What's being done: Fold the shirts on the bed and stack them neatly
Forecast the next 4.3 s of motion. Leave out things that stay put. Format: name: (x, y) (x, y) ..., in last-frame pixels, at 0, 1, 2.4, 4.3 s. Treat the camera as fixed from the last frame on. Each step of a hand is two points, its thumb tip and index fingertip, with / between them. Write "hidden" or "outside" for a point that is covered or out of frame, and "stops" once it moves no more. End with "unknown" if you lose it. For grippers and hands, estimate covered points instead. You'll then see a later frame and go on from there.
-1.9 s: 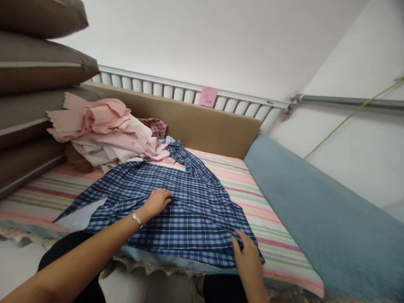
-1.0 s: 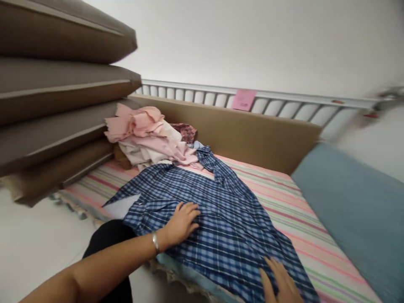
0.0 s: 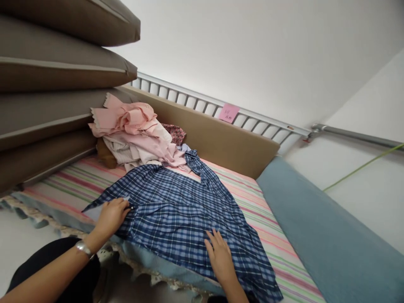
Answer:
blue plaid shirt: (184, 219) (177, 210) (171, 198) (174, 211)
left hand: (129, 207)/(128, 209) (164, 214)/(169, 204) (178, 208)/(181, 205) (171, 187)/(172, 192)
right hand: (206, 240)/(207, 231) (185, 224)/(189, 214) (200, 151)/(201, 153) (209, 222)/(204, 217)

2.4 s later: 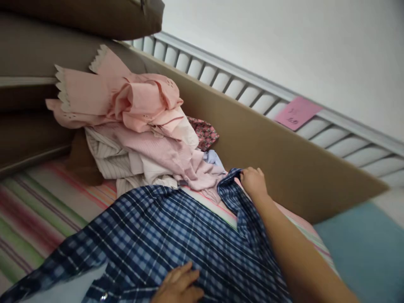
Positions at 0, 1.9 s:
blue plaid shirt: (183, 246) outside
left hand: outside/(206, 299) (195, 291)/(194, 284)
right hand: (244, 173)/(242, 174) outside

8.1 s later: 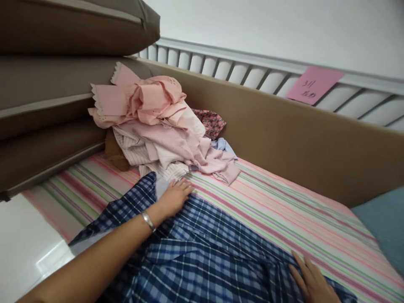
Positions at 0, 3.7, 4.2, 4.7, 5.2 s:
blue plaid shirt: (196, 257) (230, 290) (236, 296) (213, 282) (203, 262)

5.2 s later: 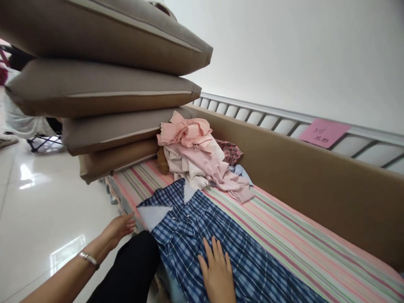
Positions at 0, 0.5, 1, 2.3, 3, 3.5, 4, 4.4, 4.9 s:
blue plaid shirt: (215, 244) (212, 238) (224, 254) (210, 233) (220, 248) (242, 276) (253, 287) outside outside
left hand: (136, 210)/(135, 215) (147, 203)/(146, 205) unknown
right hand: (199, 256)/(204, 239) (189, 248)/(193, 234) (188, 249)/(193, 234) (204, 192)/(201, 188) (182, 216)/(186, 209) (181, 198)/(189, 202) unknown

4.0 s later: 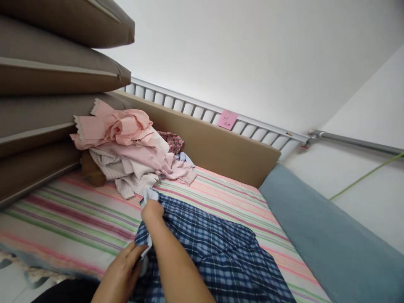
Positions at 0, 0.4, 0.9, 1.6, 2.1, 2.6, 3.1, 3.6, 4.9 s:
blue plaid shirt: (205, 254) (220, 264) (220, 262) (223, 261) (211, 252) (211, 251) (211, 258) (201, 241) (203, 240)
left hand: (140, 258)/(148, 246) (186, 286)/(196, 283) outside/(207, 290) (177, 217)/(170, 219) (172, 226)/(168, 225) (197, 215)/(194, 221) (193, 248)/(199, 249) (196, 250)/(204, 253) (192, 259)/(191, 259)

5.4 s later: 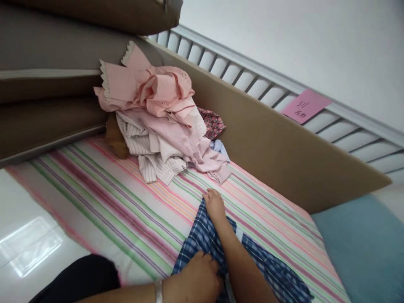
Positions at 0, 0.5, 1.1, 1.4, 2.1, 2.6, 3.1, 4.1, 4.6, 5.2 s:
blue plaid shirt: (224, 261) (231, 281) (234, 301) outside outside (237, 302) outside (212, 291) (212, 296) (247, 299)
left hand: (218, 292)/(214, 286) (210, 245)/(219, 242) (206, 257)/(206, 231) (201, 231)/(207, 230) (205, 276)/(217, 256) outside/(239, 278) outside/(242, 301) (196, 236)/(201, 232) (189, 286)/(183, 274) (208, 230)/(215, 218)
right hand: (205, 194)/(204, 197) (244, 220)/(240, 221) (238, 230)/(235, 237) (227, 249)/(224, 242) (211, 279)/(213, 255) outside outside (221, 298)/(216, 278) (254, 248)/(247, 250) outside

